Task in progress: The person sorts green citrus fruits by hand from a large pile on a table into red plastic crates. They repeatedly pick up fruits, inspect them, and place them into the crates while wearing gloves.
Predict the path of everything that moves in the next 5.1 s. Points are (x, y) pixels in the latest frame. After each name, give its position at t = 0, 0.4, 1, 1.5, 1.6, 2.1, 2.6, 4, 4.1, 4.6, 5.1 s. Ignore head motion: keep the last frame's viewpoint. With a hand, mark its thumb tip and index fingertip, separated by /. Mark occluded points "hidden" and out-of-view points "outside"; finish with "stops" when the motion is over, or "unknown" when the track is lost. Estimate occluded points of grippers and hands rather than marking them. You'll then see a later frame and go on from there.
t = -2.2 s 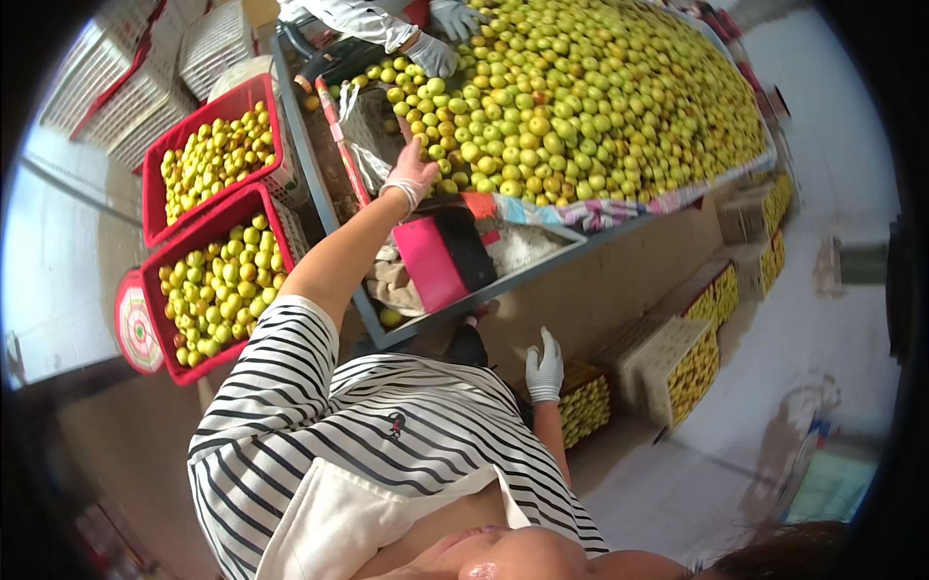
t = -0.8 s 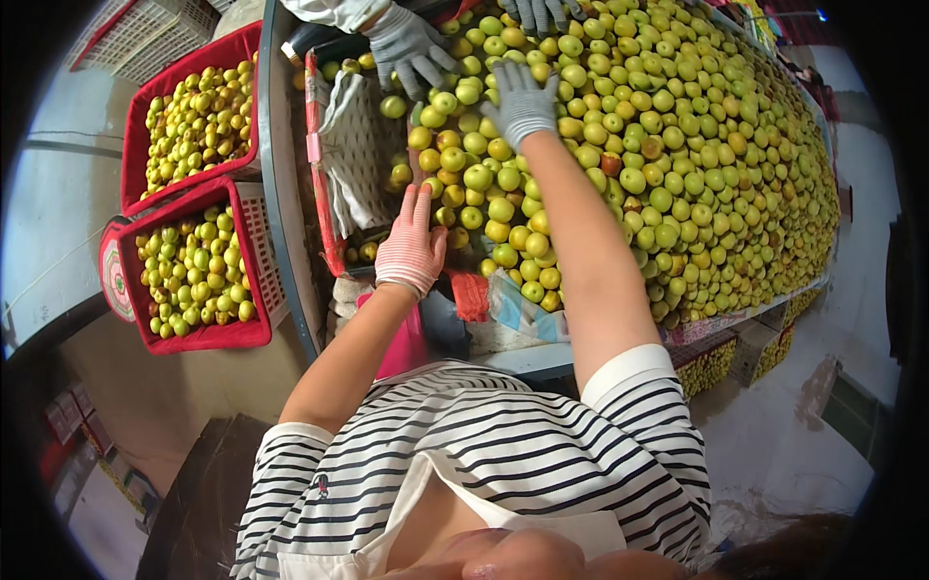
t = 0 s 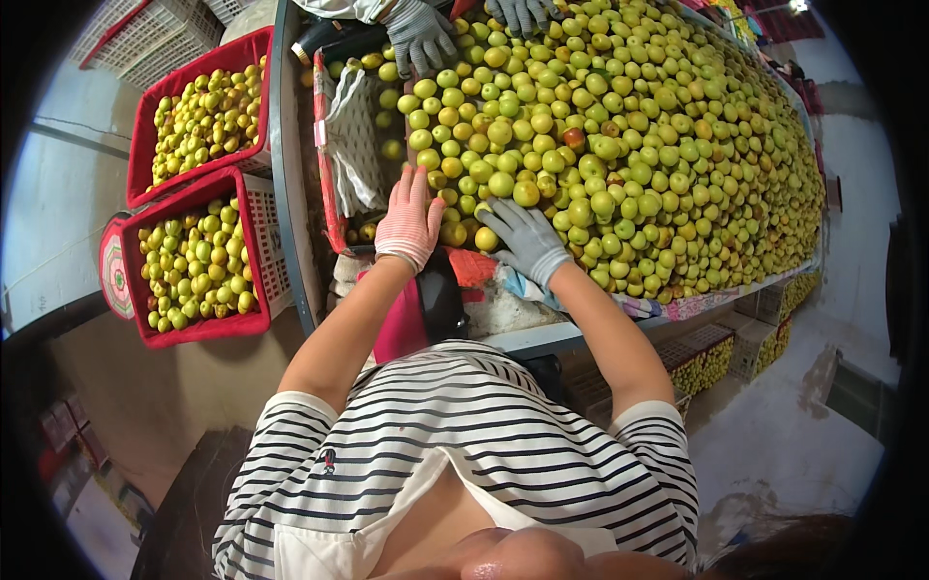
yellow-green fruit: hidden hidden hidden (484, 148) (493, 148) (279, 110) hidden hidden hidden hidden hidden
handful of green fruits: hidden hidden hidden hidden hidden hidden hidden (413, 135) (419, 134) (386, 172) (427, 184)
left hand: (440, 201)/(420, 168) (444, 201)/(422, 167) (433, 200)/(429, 169) (462, 159)/(458, 140) (467, 159)/(458, 151) (261, 108)/(299, 97) (464, 232)/(457, 177) (424, 142)/(410, 126) (429, 146)/(419, 123) (401, 161)/(394, 155) (418, 149)/(449, 163)
right hand: (498, 254)/(483, 213) (445, 207)/(445, 166) (474, 146)/(470, 126) (475, 154)/(485, 126) (479, 155)/(493, 126) (499, 170)/(512, 135) (451, 160)/(461, 120) (487, 157)/(495, 121) (482, 151)/(489, 114) (464, 177)/(458, 160) (486, 171)/(499, 152)

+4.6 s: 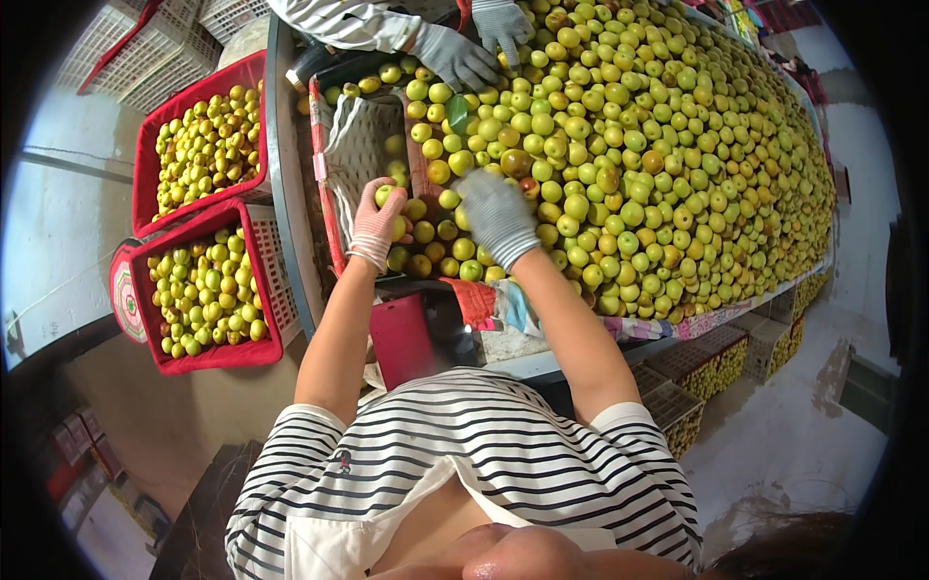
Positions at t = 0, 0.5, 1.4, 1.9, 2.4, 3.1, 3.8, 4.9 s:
handful of green fruits: (388, 202) (430, 213) (213, 298) hidden hidden hidden hidden hidden
left hand: (402, 190)/(395, 183) (418, 178)/(451, 190) (186, 303)/(202, 280) (438, 278)/(432, 222) (430, 238)/(413, 200) (452, 178)/(458, 164) (444, 199)/(442, 170) (440, 216)/(424, 187)
right hand: (467, 203)/(460, 186) (489, 195)/(502, 174) (480, 153)/(484, 118) (444, 232)/(442, 194) (461, 252)/(459, 200) (510, 161)/(518, 135) (466, 211)/(470, 177) (525, 182)/(532, 177)

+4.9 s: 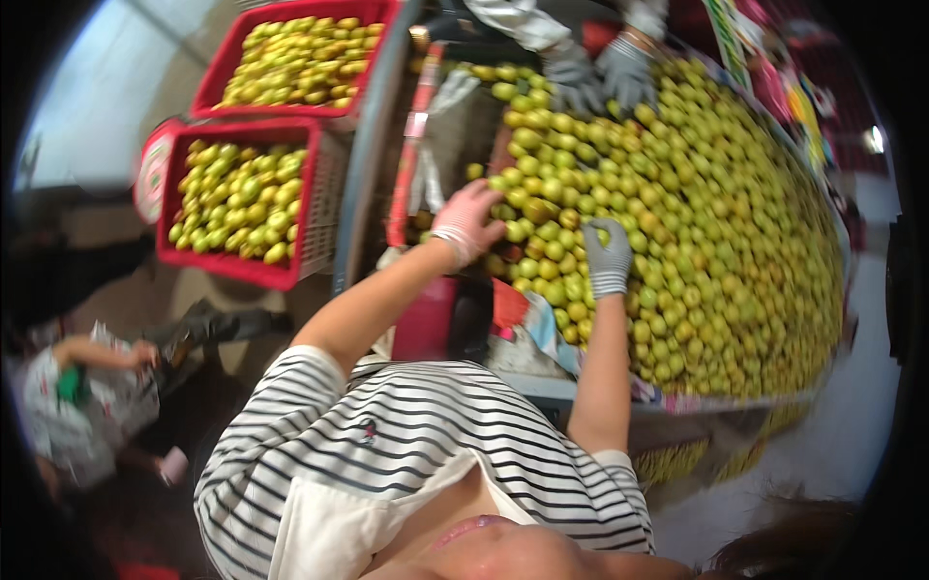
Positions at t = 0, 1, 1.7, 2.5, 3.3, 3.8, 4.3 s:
handful of yellow-green fruits: hidden (508, 195) (511, 190) (505, 187) (510, 198) (505, 204) (494, 218)
left hand: (501, 224)/(497, 193) (509, 204)/(512, 183) (499, 182)/(513, 175) (493, 175)/(508, 192) (498, 188)/(517, 182) (496, 192)/(515, 175) (497, 187)/(516, 196)
right hand: (586, 226)/(592, 225) (581, 204)/(582, 199) (557, 216)/(567, 208) (545, 232)/(552, 204) (540, 230)/(547, 209) (536, 231)/(544, 210) (525, 222)/(535, 206)

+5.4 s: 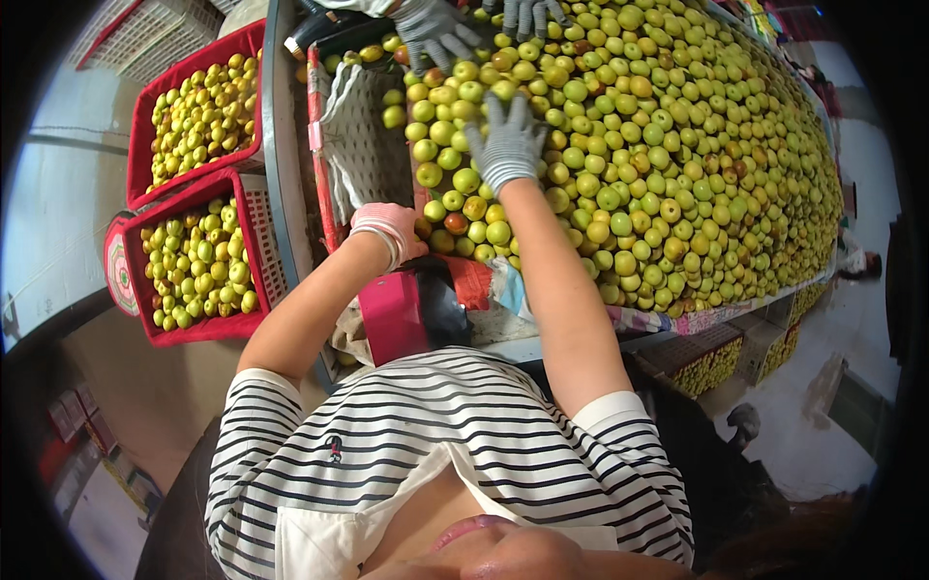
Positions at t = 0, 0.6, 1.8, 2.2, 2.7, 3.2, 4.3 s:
handful of large green fruits: hidden hidden (402, 227) (409, 219) (418, 209) (424, 209) (413, 210)
left hand: (427, 250)/(406, 227) (423, 249)/(402, 229) (428, 222)/(420, 205) (443, 221)/(433, 210) (431, 182)/(435, 182) (424, 173)/(439, 186) (388, 164)/(426, 181)
right hand: (470, 125)/(494, 93) (504, 262)/(487, 223) (520, 218)/(545, 185) (419, 178)/(418, 141) (494, 190)/(501, 171) (513, 135)/(508, 126) (458, 205)/(456, 176)

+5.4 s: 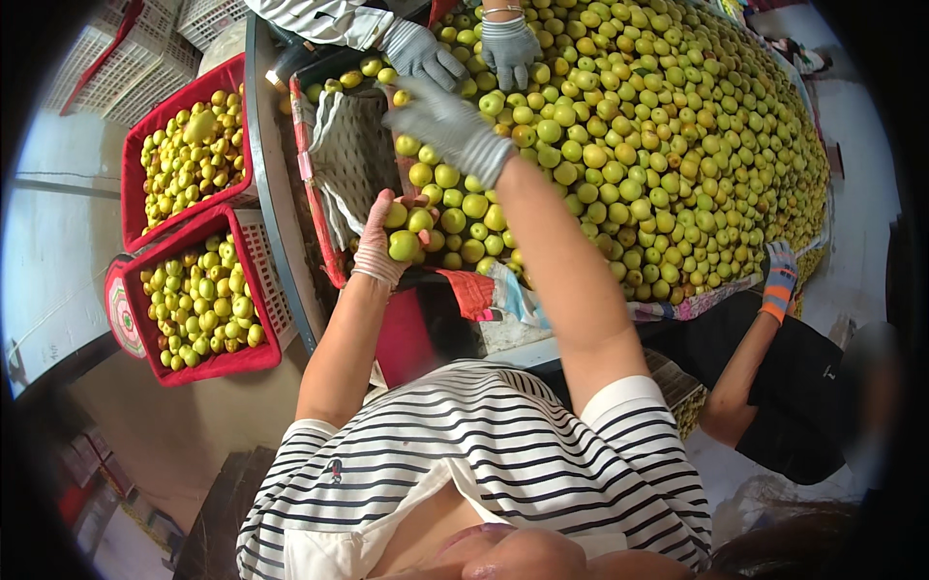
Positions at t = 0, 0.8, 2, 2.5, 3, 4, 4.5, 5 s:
handful of large green fruits: (405, 231) (366, 228) (371, 234) (365, 232) (367, 233) (410, 237) (401, 264) (207, 331)
left hand: (385, 189)/(409, 202) (338, 197)/(356, 204) (340, 203)/(366, 208) (335, 201)/(359, 207) (341, 202)/(365, 204) (404, 199)/(418, 213) (390, 225)/(418, 201) (178, 327)/(186, 306)
right hand: (385, 123)/(390, 93) (441, 177)/(438, 148) (482, 190)/(507, 145) (529, 84)/(540, 61) (446, 127)/(460, 99) (482, 175)/(495, 157) (413, 223)/(427, 199) (520, 267)/(503, 222)

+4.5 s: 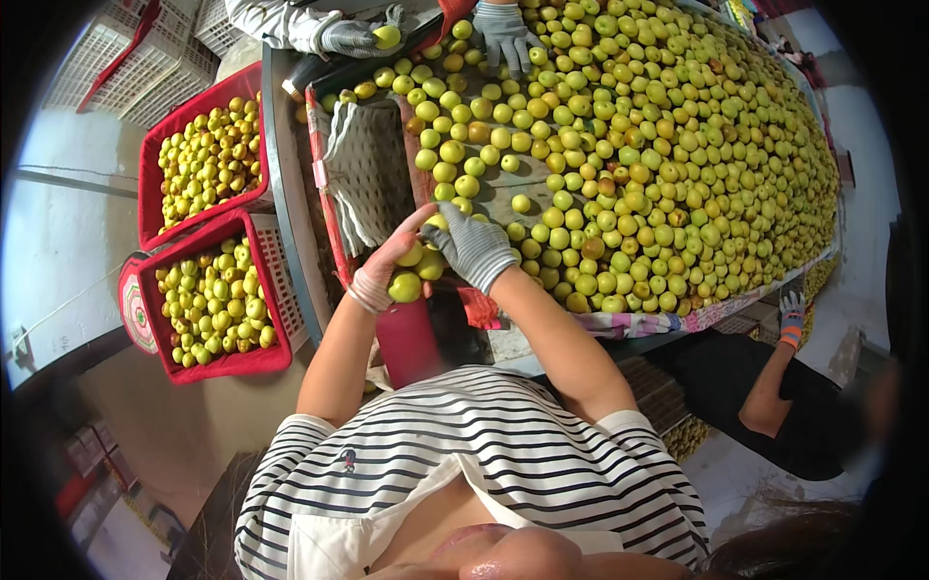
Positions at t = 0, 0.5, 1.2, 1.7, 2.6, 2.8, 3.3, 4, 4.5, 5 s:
handful of large green fruits: (414, 270) (221, 325) hidden hidden hidden hidden hidden hidden hidden hidden
left hand: (404, 231)/(433, 208) (192, 320)/(201, 300) (389, 268)/(376, 232) unknown
right hand: (427, 229)/(442, 206) (533, 277)/(517, 232) (512, 130)/(526, 101) (488, 145)/(512, 116) (536, 284)/(562, 228) (477, 250)/(509, 197) (529, 165)/(561, 140) (537, 130)/(558, 112) (446, 197)/(455, 173) (604, 191)/(609, 178)

